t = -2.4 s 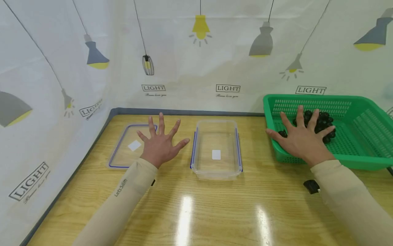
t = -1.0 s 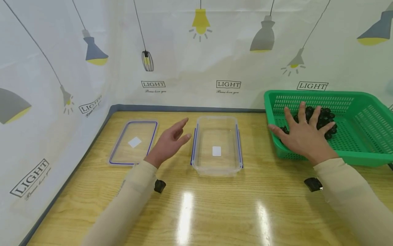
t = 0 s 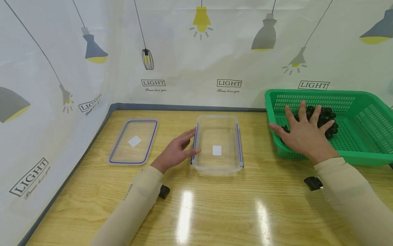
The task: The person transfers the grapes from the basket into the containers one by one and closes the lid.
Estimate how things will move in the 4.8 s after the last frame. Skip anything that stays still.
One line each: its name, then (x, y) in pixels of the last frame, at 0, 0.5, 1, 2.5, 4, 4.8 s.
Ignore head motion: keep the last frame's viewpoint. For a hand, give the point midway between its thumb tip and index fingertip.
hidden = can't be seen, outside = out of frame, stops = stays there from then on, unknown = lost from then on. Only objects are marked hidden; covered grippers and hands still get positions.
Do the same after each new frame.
bunch of dark grapes: (286, 131) (286, 131) (286, 131) (289, 134) (247, 106) (212, 122)
right hand: (276, 115) (279, 114) (282, 123) (282, 136) (248, 105) (214, 121)

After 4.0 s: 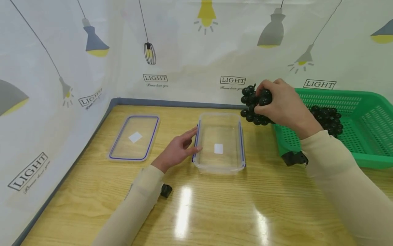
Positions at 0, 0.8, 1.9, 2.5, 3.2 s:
bunch of dark grapes: (256, 106) (217, 121) (214, 134) stops
right hand: (253, 103) (217, 119) (209, 128) (214, 136) (210, 137)

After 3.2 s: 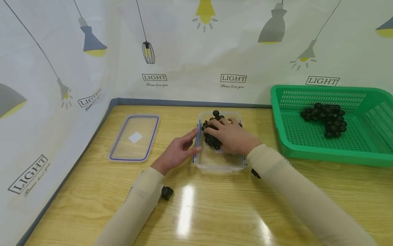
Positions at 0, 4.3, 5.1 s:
bunch of dark grapes: (327, 118) (331, 112) (315, 85)
right hand: (211, 136) (325, 108) (314, 82)

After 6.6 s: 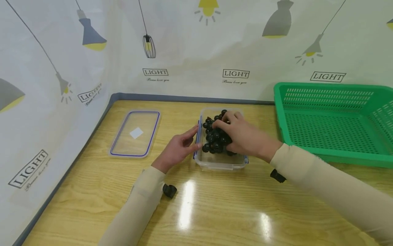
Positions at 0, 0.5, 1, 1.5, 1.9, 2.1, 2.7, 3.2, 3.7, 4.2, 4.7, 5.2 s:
bunch of dark grapes: (219, 140) (215, 149) (217, 150) (216, 149) (216, 150) (216, 150) (217, 151) (229, 150) stops
left hand: (200, 134) (200, 134) (201, 134) (201, 134) (201, 134) (201, 134) (200, 133) (168, 113) (126, 107) (121, 120) stops
right hand: (218, 136) (210, 149) (211, 150) (211, 150) (211, 152) (211, 152) (210, 151) (183, 129) (159, 123) (159, 127) (155, 128) (154, 128)

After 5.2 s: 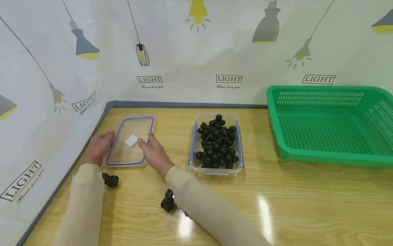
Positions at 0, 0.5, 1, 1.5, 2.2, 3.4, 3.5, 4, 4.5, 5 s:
clear plastic lid with blue rim: (131, 141) (138, 131) (152, 127) (171, 125) (206, 128) (217, 130) (217, 128) (217, 107) (217, 100) (217, 119)
left hand: (117, 130) (123, 123) (136, 118) (153, 113) (183, 116) (194, 117) (193, 115) (188, 105) (186, 105) (186, 114)
right hand: (149, 134) (155, 128) (168, 121) (191, 117) (229, 117) (253, 117) (253, 114) (261, 97) (259, 98) (252, 106)

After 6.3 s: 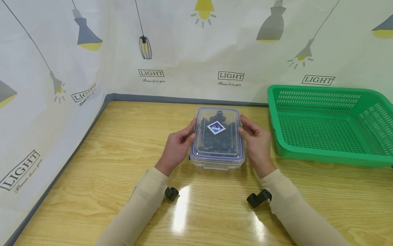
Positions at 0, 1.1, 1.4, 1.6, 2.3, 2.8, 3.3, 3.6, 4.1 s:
left hand: (196, 127) (197, 131) (195, 133) stops
right hand: (238, 123) (238, 128) (239, 130) (238, 131) (237, 131) (240, 131) (241, 128) stops

